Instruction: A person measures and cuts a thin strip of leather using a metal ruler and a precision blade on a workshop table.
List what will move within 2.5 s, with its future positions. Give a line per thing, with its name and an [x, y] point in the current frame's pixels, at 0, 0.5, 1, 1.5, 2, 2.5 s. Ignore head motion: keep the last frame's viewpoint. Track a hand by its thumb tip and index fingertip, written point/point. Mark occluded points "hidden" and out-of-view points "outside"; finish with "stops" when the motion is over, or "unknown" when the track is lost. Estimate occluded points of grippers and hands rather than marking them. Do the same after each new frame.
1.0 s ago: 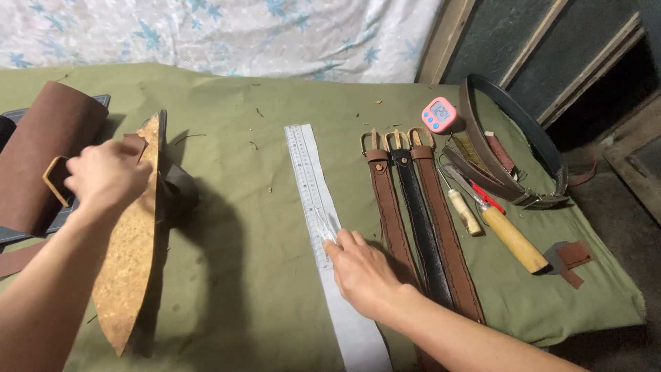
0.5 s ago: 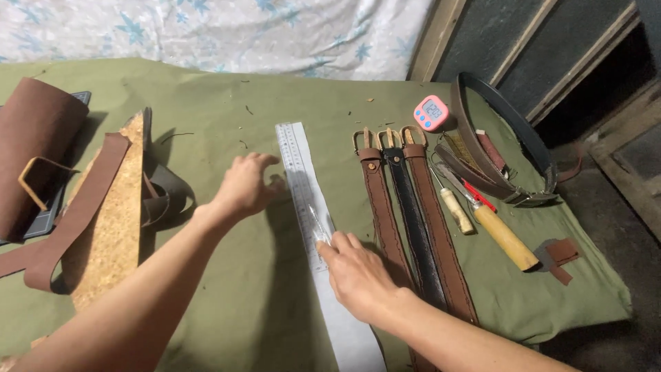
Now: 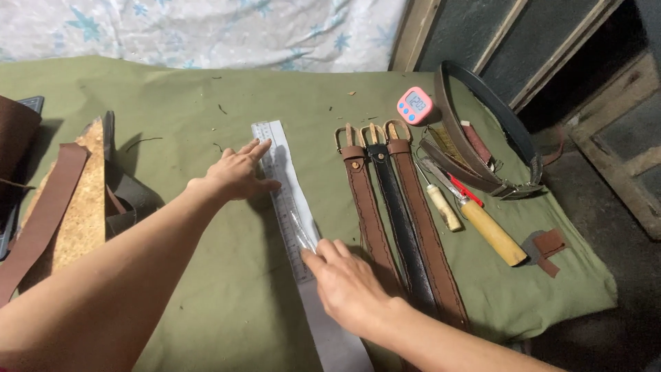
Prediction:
silver pen-shaped tool: [304, 234] [303, 234] [307, 161] [300, 128] [286, 115] [281, 116]
left hand: [280, 186]/[268, 140] [281, 188]/[271, 151] [282, 194]/[264, 147] [280, 197]/[263, 141] [278, 194]/[259, 130] [278, 184]/[260, 124]
right hand: [328, 276]/[305, 248] [336, 280]/[304, 248] [325, 188]/[306, 160] [305, 131]/[295, 128] [287, 118]/[279, 114] [283, 116]/[275, 117]

